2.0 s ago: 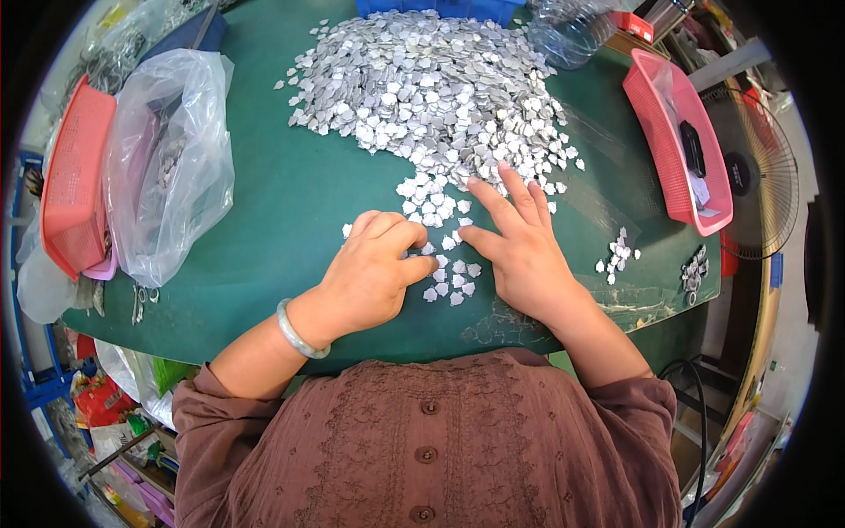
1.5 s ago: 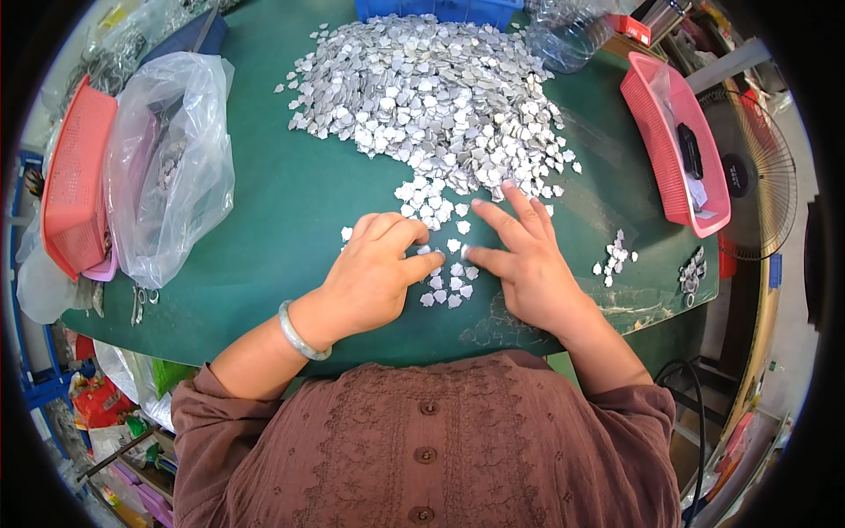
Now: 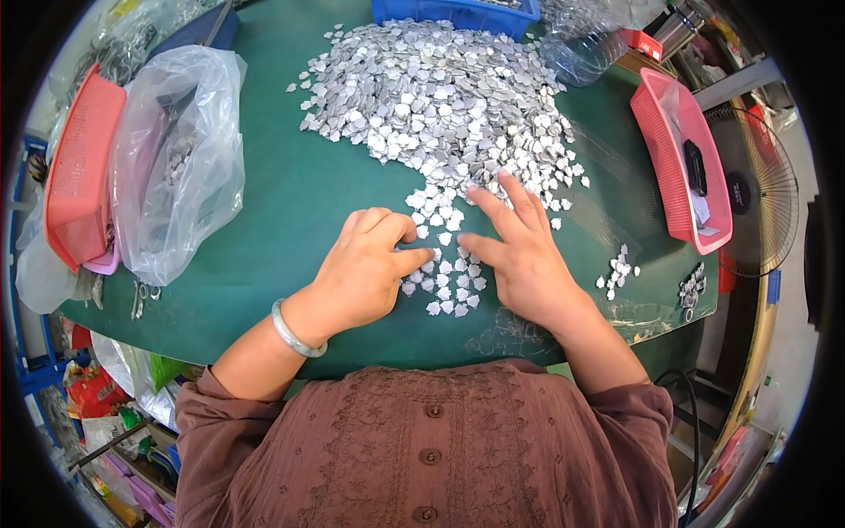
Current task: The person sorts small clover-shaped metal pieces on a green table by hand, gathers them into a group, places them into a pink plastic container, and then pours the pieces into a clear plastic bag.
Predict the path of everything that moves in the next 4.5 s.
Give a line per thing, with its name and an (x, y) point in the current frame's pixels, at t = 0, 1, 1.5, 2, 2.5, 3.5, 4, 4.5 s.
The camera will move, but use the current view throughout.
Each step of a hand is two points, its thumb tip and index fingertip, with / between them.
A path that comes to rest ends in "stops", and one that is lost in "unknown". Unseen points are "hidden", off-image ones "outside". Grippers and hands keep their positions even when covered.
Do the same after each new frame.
left hand: (397, 265)/(426, 257) (396, 246)/(436, 230) (384, 241)/(416, 230) (392, 214)/(419, 199) (400, 222)/(408, 209) (363, 216)/(393, 204) (384, 220)/(419, 208) (375, 213)/(405, 202)
right hand: (496, 260)/(466, 243) (497, 246)/(467, 227) (483, 236)/(460, 223) (489, 240)/(465, 226) (493, 226)/(466, 210) (471, 234)/(443, 215) (476, 226)/(449, 203) (472, 240)/(437, 218)

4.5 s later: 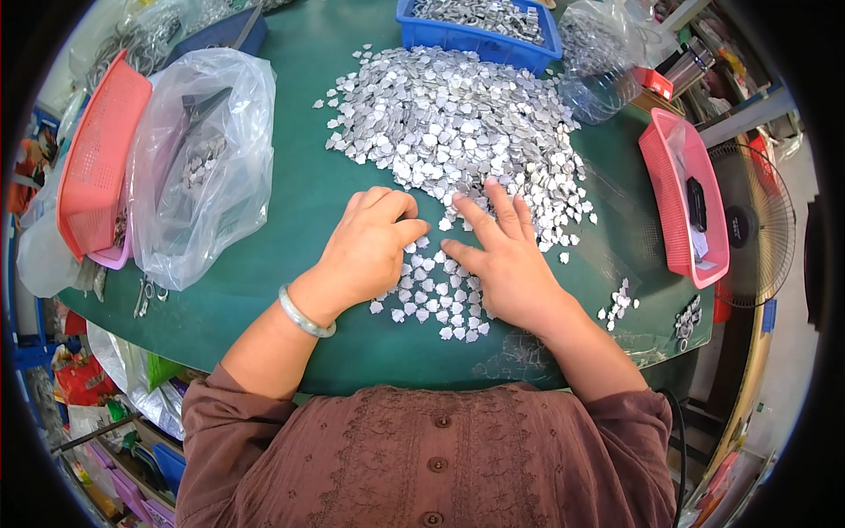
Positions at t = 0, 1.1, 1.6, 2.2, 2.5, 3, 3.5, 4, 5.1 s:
left hand: (394, 237)/(423, 229) (398, 250)/(433, 243) (400, 252)/(434, 240) (400, 244)/(432, 239) (398, 236)/(432, 225) (394, 232)/(430, 220) (403, 236)/(440, 220) (403, 247)/(437, 233) (392, 241)/(426, 235)
right hand: (484, 269)/(452, 246) (504, 264)/(476, 241) (494, 267)/(463, 247) (493, 265)/(464, 245) (488, 253)/(459, 234) (493, 241)/(467, 222) (495, 248)/(470, 229) (500, 259)/(469, 242) (464, 236)/(458, 234)

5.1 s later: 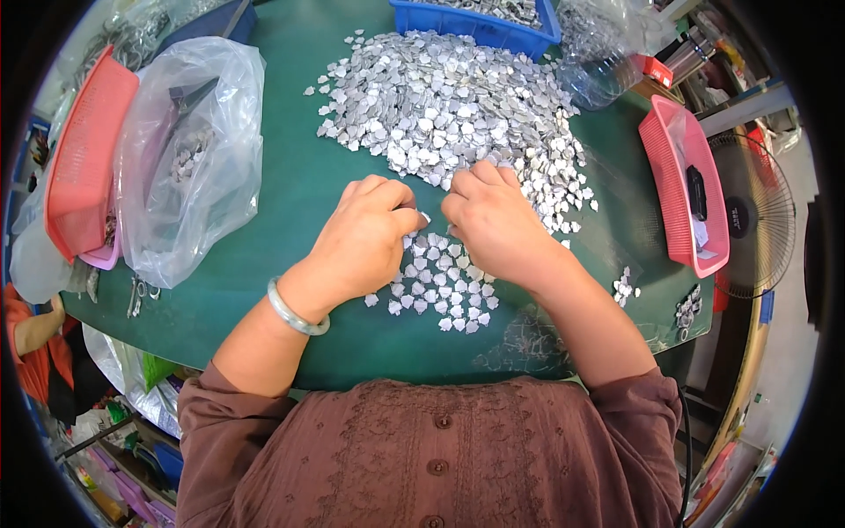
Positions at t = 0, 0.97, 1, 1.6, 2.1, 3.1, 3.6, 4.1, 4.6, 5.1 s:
small bunch of clover-shaped metal pieces: (440, 282) (440, 282) (440, 282) (440, 282) (440, 282) (440, 282) (415, 268) (408, 275) (364, 284) (359, 300)
single silver clover-shaped piece: (425, 218) (456, 244) (457, 245) (459, 250) (469, 256) hidden hidden hidden hidden hidden
left hand: (388, 230)/(422, 223) (444, 236)/(451, 245) (445, 237)/(452, 246) (449, 254)/(448, 260) (464, 272)/(458, 273) (404, 267)/(404, 250) (418, 313)/(403, 220) (405, 310)/(393, 236) (368, 310)/(350, 241) (383, 326)/(358, 235)
right hand: (462, 223)/(456, 222) (468, 242)/(462, 246) (467, 243)/(461, 247) (464, 251)/(462, 258) (468, 268)/(469, 271) (468, 282)/(472, 279) (425, 321)/(422, 244) (409, 312)/(402, 231) (369, 314)/(363, 244) (371, 321)/(360, 247)

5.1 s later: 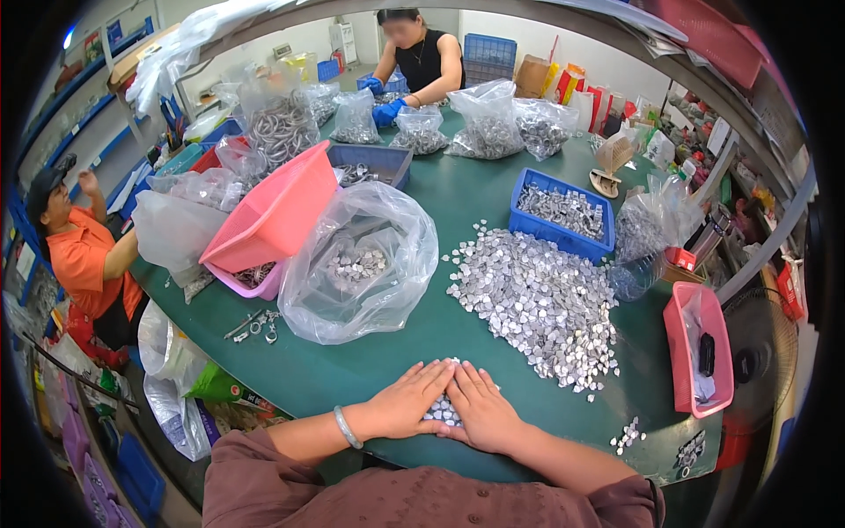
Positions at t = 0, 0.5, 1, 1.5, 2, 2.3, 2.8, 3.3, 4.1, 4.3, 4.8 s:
small bunch of clover-shaped metal pieces: (442, 408) (451, 392) (444, 380) (447, 385) (443, 380) (437, 409) stops
left hand: (448, 434)/(451, 368) (470, 438)/(483, 377) (478, 430)/(501, 405) (463, 447)/(487, 427) (450, 431)/(468, 415) (468, 430)/(483, 389) (453, 412)/(463, 369) (465, 387)/(482, 365) (464, 384)/(487, 380) (466, 381)/(486, 377) (462, 388)/(489, 388)
right hand: (438, 430)/(448, 377) (500, 373)/(510, 336) (510, 368)/(514, 339) (493, 370)/(494, 346) (496, 367)/(495, 342) (486, 367)/(487, 343) (504, 377)/(501, 356) (529, 403)/(519, 387) (528, 410)/(526, 396) (524, 407)/(521, 395) (512, 409)/(505, 390)

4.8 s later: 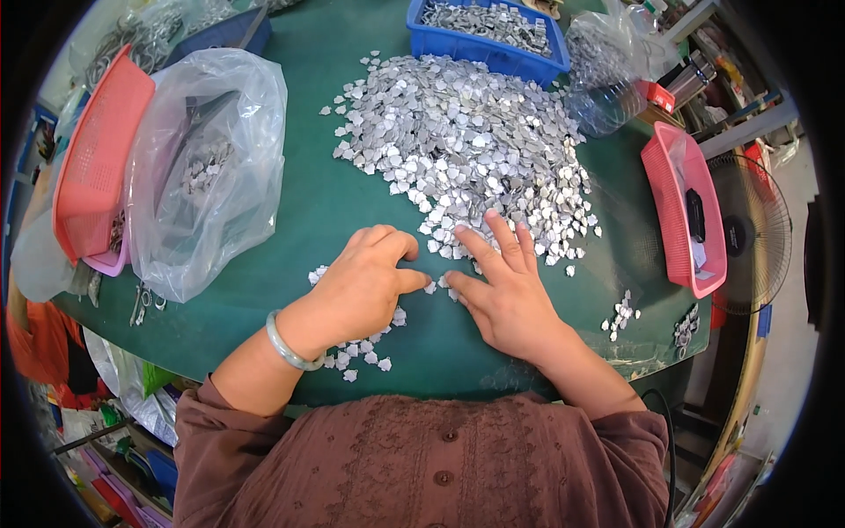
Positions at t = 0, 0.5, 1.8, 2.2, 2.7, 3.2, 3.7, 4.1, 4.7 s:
left hand: (391, 284)/(428, 276) (391, 273)/(427, 265) (388, 247)/(422, 229) (399, 235)/(422, 224) (386, 243)/(417, 229) (393, 258)/(432, 247) (397, 260)/(434, 248) (412, 291)/(455, 278) (427, 291)/(466, 274)
right hand: (467, 297)/(452, 273) (455, 255)/(452, 236) (462, 276)/(465, 273) (449, 236)/(453, 234) (505, 223)/(496, 215) (607, 296)/(611, 294) (509, 277)/(502, 271) (509, 298)/(494, 288) (513, 285)/(493, 271)

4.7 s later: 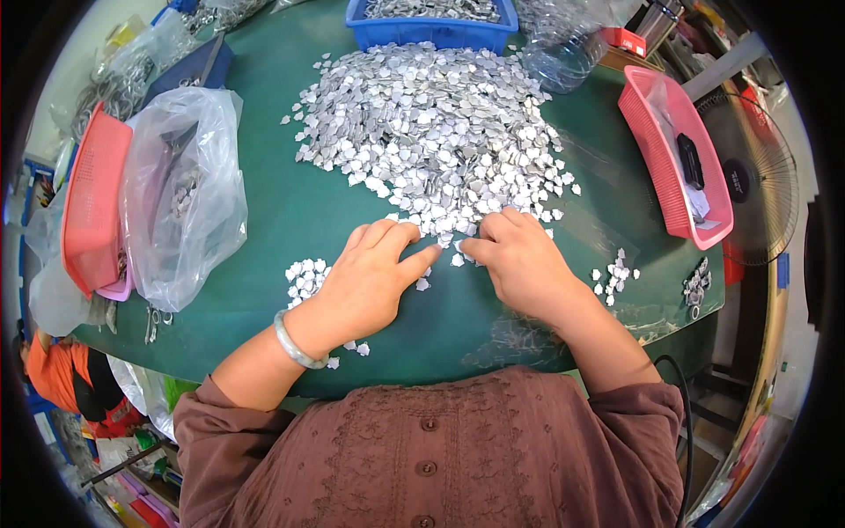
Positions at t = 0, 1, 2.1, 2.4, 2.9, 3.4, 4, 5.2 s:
left hand: (399, 275)/(435, 253) (407, 280)/(440, 267) (375, 258)/(410, 237) (358, 247)/(394, 224) (349, 243)/(383, 222) (360, 258)/(399, 237) (375, 248)/(411, 229) (372, 276)/(408, 250)
right hand: (487, 258)/(465, 247) (468, 242)/(456, 236) (466, 249)/(444, 238) (468, 251)/(443, 237) (450, 240)/(425, 225) (466, 241)/(442, 229) (459, 237)/(437, 228) (456, 234)/(449, 236)

